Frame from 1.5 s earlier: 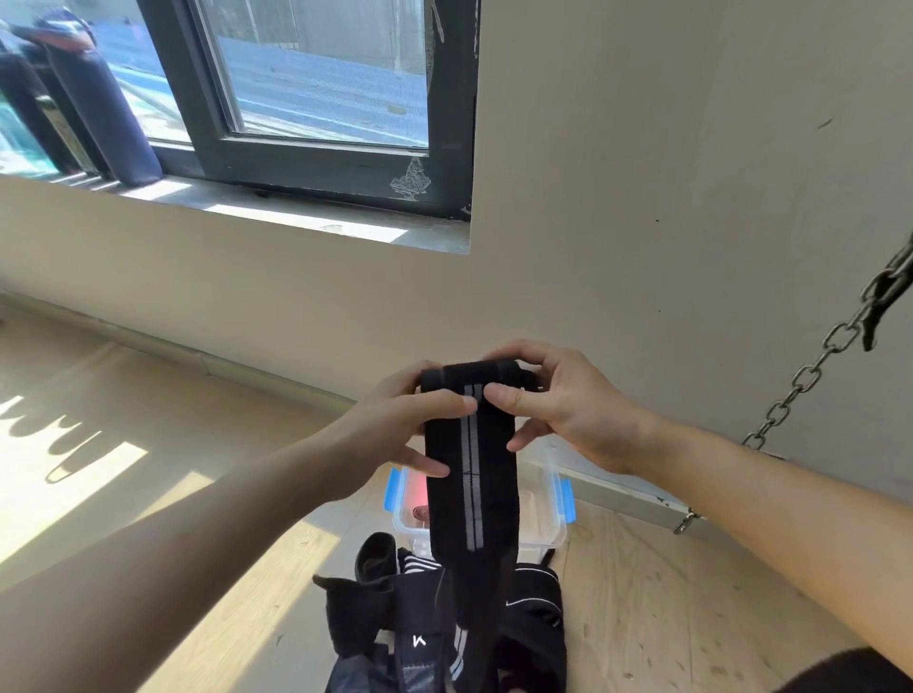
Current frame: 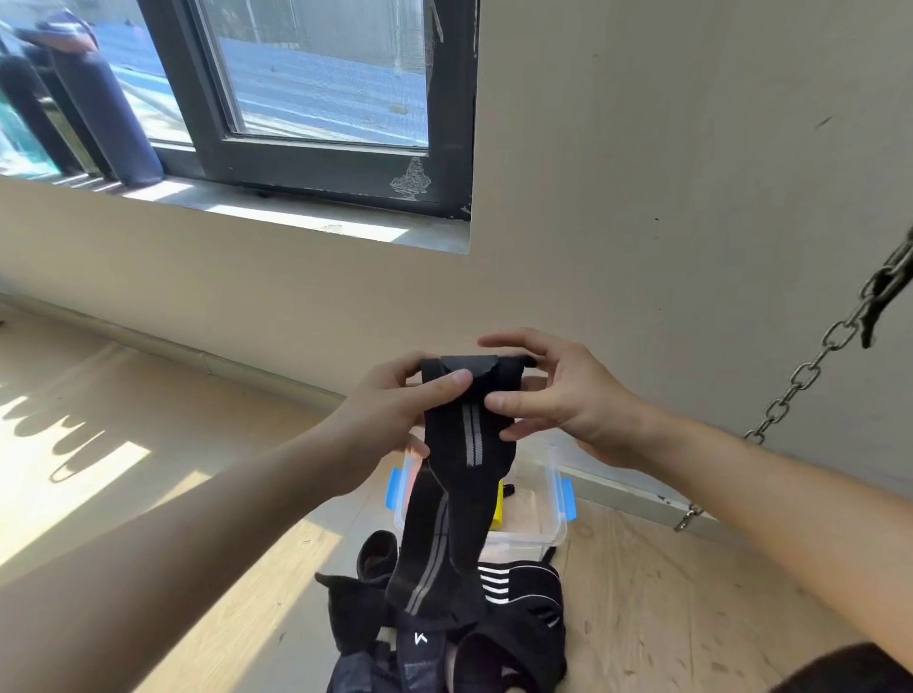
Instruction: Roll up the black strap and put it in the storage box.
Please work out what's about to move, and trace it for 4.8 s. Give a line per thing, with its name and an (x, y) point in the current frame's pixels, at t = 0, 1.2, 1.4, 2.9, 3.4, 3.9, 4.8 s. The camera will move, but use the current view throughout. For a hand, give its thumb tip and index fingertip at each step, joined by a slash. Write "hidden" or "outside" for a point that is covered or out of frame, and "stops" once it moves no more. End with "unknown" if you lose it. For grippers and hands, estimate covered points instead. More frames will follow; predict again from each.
black wrap with grey centre stripes: (465, 450) (469, 458) (473, 443) (468, 423) (469, 421) (470, 422) (478, 400)
left hand: (469, 377)/(470, 374) (474, 396)/(466, 362) (474, 414)/(466, 357) (467, 367)/(475, 371) (462, 401)/(455, 337) (460, 357)/(482, 383) (462, 369)/(472, 374)
right hand: (488, 397)/(479, 346) (490, 373)/(469, 369) (491, 374)/(475, 364) (491, 417)/(479, 353) (490, 371)/(472, 364) (499, 408)/(490, 343) (495, 408)/(489, 341)

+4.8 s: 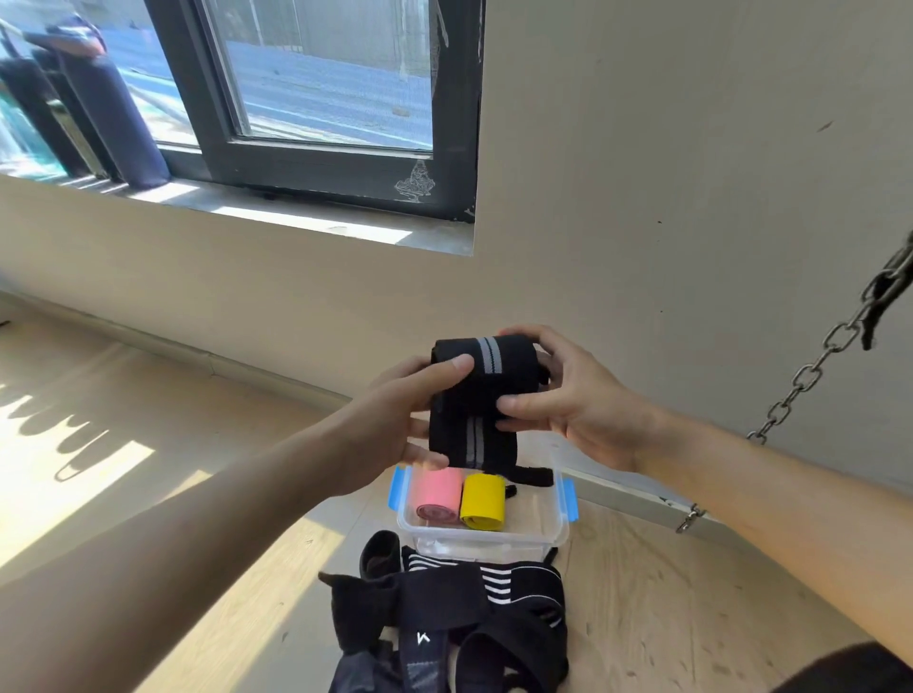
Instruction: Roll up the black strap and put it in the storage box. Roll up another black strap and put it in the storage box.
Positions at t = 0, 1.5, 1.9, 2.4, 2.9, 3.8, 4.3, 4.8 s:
black wrap with grey centre stripes: (482, 400) (496, 474) (525, 482) (530, 496) (530, 497) (523, 504) stops
black XUEYING wrist wrap: (414, 597) (414, 597) (414, 597) (414, 597) (414, 597) (466, 600) (442, 605) (438, 599)
black wrap with white stripes: (499, 582) (499, 582) (499, 582) (499, 582) (499, 582) (499, 582) (502, 587) (514, 597)
left hand: (468, 369)/(477, 375) (505, 473)/(485, 465) (537, 487)/(509, 468) (529, 512)/(514, 475) (525, 515)/(529, 484) (455, 571)/(468, 561) (418, 596)/(417, 575) (440, 577)/(449, 571)
right hand: (499, 408)/(493, 342) (544, 497)/(548, 463) (548, 547)/(556, 485) (546, 538)/(555, 485) (546, 539)/(551, 492) (516, 662)/(502, 598) (554, 647)/(523, 624) (533, 615)/(526, 586)

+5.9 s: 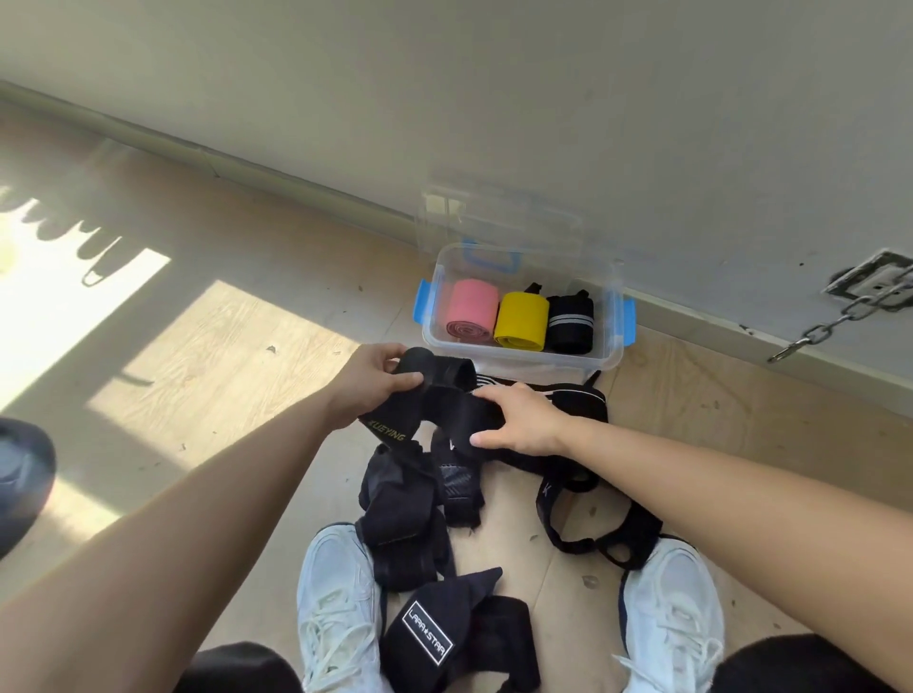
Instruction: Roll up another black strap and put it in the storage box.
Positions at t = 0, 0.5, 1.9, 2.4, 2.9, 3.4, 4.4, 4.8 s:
black XUEYING wrist wrap: (435, 404) (461, 392) (569, 436) (607, 431) (572, 441) (554, 479) (535, 461) (525, 454)
black XUEYING wrist wrap: (397, 500) (397, 500) (397, 500) (397, 500) (397, 500) (398, 514) (342, 414) (341, 417)
black wrap with white stripes: (549, 400) (549, 400) (495, 403) (510, 419) (556, 604) stops
left hand: (418, 380)/(421, 366) (393, 354)/(393, 348) (479, 411)/(464, 418) (423, 431)/(441, 411) (372, 418)/(373, 393) (385, 458)/(382, 447) (340, 442)/(310, 433) (336, 434)/(323, 432)
right hand: (472, 437)/(469, 403) (510, 386)/(527, 399) (561, 407)/(553, 395) (565, 407)/(564, 401) (533, 408)/(533, 401) (512, 454)/(509, 445) (497, 423)/(495, 410) (483, 406)/(483, 407)

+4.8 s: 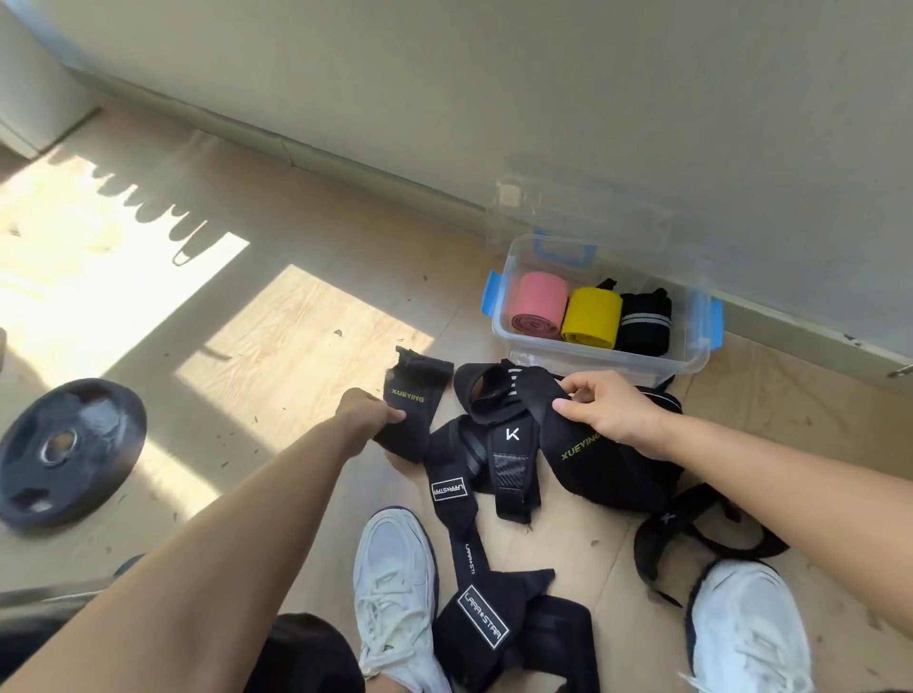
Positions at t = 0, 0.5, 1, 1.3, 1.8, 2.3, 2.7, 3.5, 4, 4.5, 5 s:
black XUEYING wrist wrap: (596, 454) (615, 374) (827, 423) (787, 493) (801, 430) (874, 527) (812, 487) (770, 454) (835, 421) (743, 417) (905, 392)
black XUEYING wrist wrap: (412, 402) (477, 408) hidden hidden hidden hidden hidden hidden (582, 303) hidden hidden
left hand: (400, 419)/(387, 416) (458, 382)/(461, 377) (516, 325)/(557, 322) (544, 306)/(597, 313) (605, 316)/(637, 303) (543, 266)/(576, 268) (529, 238)/(554, 237) (528, 243)/(546, 237) (467, 237)/(469, 237) (611, 258)/(610, 258) (569, 257)/(565, 255)
right hand: (554, 402)/(553, 403) (588, 335)/(600, 354) (704, 338)/(660, 271) (667, 358)/(672, 357) (706, 319)/(670, 292) (720, 383)/(639, 322) (671, 346)/(619, 265) (652, 346)/(674, 349) (732, 264)/(732, 282) (663, 281)/(695, 317) (798, 189)/(760, 233)

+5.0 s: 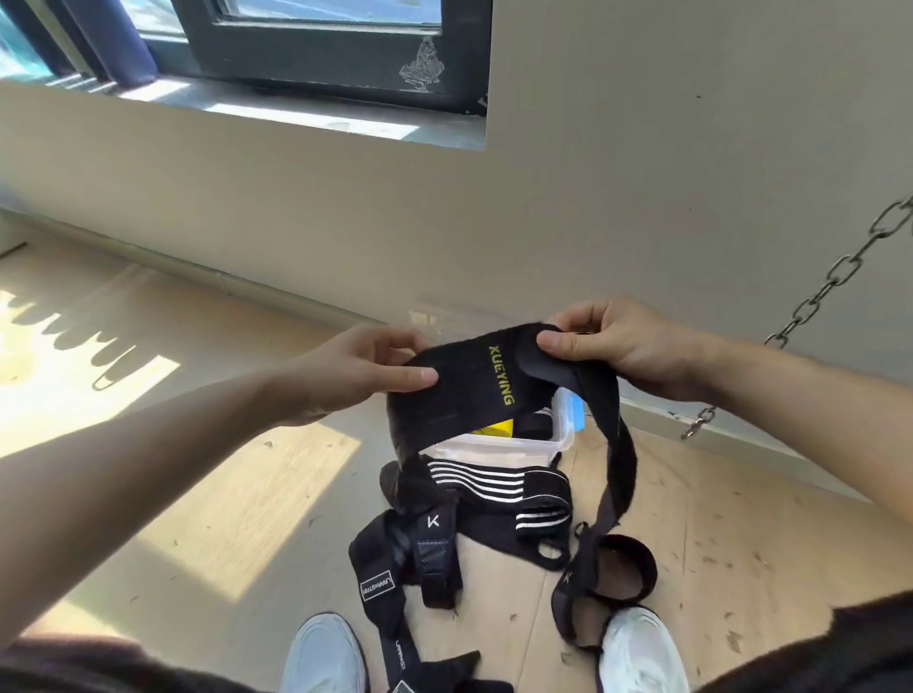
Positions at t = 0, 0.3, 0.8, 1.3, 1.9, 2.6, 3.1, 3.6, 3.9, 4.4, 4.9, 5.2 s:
black XUEYING wrist wrap: (613, 443) (573, 441) (542, 487) (541, 464) (520, 451) (540, 445) (530, 488) (536, 448) (501, 464) (493, 399) (478, 342) (498, 301)
black XUEYING wrist wrap: (464, 389) (440, 421) (449, 461) (453, 460) (453, 454) (447, 431) (469, 429) (459, 412) (456, 398) (489, 341) (476, 275) (481, 245)
left hand: (436, 379)/(438, 376) (441, 378)/(462, 381) (468, 407)/(495, 405) (467, 409)/(502, 399) (470, 423)/(494, 402) (447, 450)/(452, 433) (468, 413)/(474, 410) (420, 398)/(414, 403) (464, 369)/(464, 372) (455, 351)/(469, 320) (451, 276)/(452, 269) (475, 239)/(440, 204)
right hand: (539, 342)/(542, 359) (509, 386)/(515, 397) (477, 444)/(482, 433) (476, 451)/(498, 386) (489, 429)/(514, 428) (508, 426)/(515, 418) (522, 423)/(510, 416) (548, 396)/(551, 394) (503, 403)/(478, 385) (503, 346)/(508, 328) (498, 306)/(503, 277) (512, 237)/(511, 235)

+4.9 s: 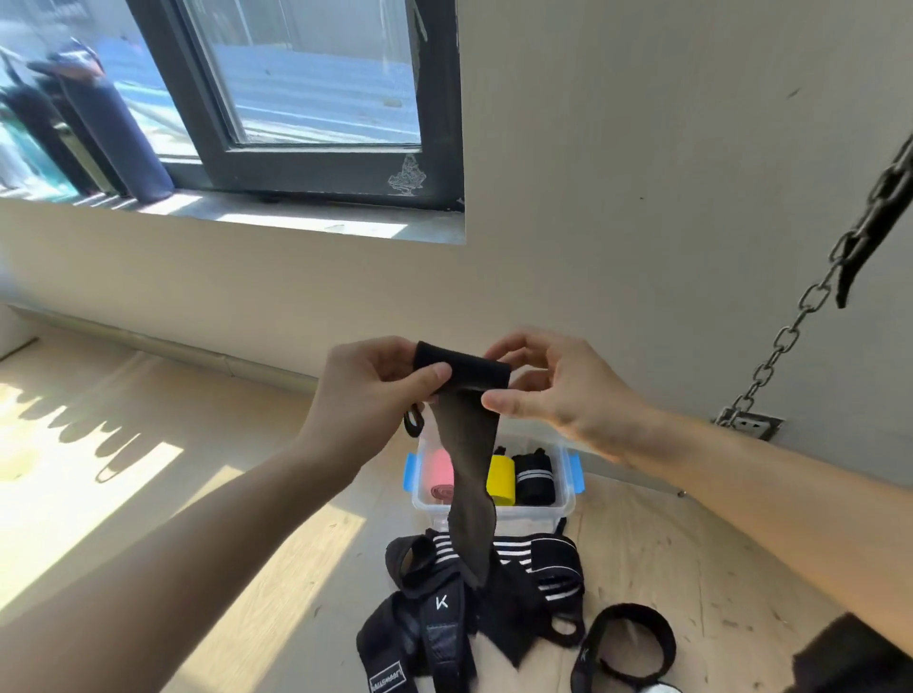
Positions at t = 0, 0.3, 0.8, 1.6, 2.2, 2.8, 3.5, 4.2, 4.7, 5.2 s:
black XUEYING wrist wrap: (468, 429) (482, 392) (479, 425) (494, 421) (489, 419) (484, 428) (480, 429) (477, 424) (474, 426) (470, 430)
black XUEYING wrist wrap: (462, 369) (464, 345) (470, 372) (489, 371) (477, 373) (470, 372) stops
left hand: (440, 371)/(440, 364) (458, 341)/(426, 311) (447, 361)/(466, 348) (470, 364)/(477, 355) (466, 371)/(467, 370) (458, 377)/(455, 355) (463, 387)/(460, 362) (463, 375)/(466, 375) (462, 390)/(455, 351) (458, 373)/(466, 368)
right hand: (483, 396)/(486, 368) (491, 336)/(489, 334) (489, 346)/(479, 356) (499, 368)/(496, 362) (490, 375)/(481, 360) (487, 360)/(476, 368) (490, 357)/(475, 367) (493, 379)/(478, 354) (488, 360)/(473, 365) (489, 387)/(474, 345)

